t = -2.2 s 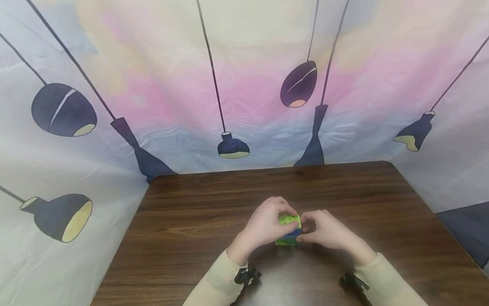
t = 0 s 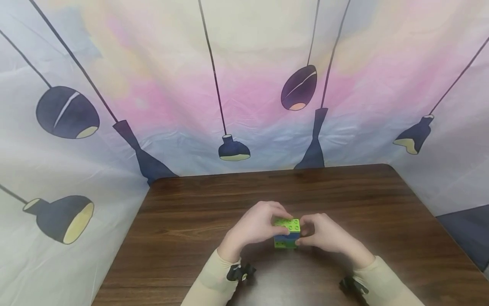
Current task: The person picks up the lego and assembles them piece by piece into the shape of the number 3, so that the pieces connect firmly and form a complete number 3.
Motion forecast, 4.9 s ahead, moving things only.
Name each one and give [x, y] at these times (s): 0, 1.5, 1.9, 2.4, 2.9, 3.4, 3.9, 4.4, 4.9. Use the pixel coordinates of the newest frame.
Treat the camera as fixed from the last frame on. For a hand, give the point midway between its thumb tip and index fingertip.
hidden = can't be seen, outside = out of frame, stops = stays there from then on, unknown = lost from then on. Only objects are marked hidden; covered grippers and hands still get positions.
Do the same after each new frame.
green and blue lego assembly: [287, 235] [287, 234] [287, 233] [286, 232] [284, 228] [284, 227] stops
left hand: [286, 227] [272, 227] [272, 226] [271, 222] [269, 218] [268, 215] [267, 213] [267, 213] [268, 224]
right hand: [290, 238] [290, 239] [290, 238] [288, 235] [287, 233] [286, 227] [286, 226] stops

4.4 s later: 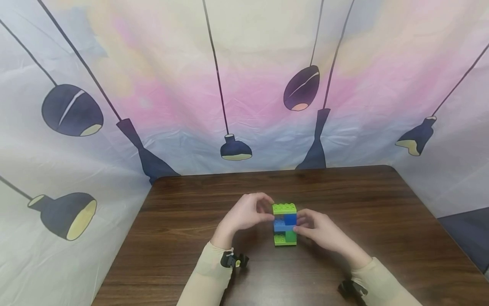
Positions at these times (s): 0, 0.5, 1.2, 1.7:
left hand: [268, 213] [270, 223] [269, 221] unknown

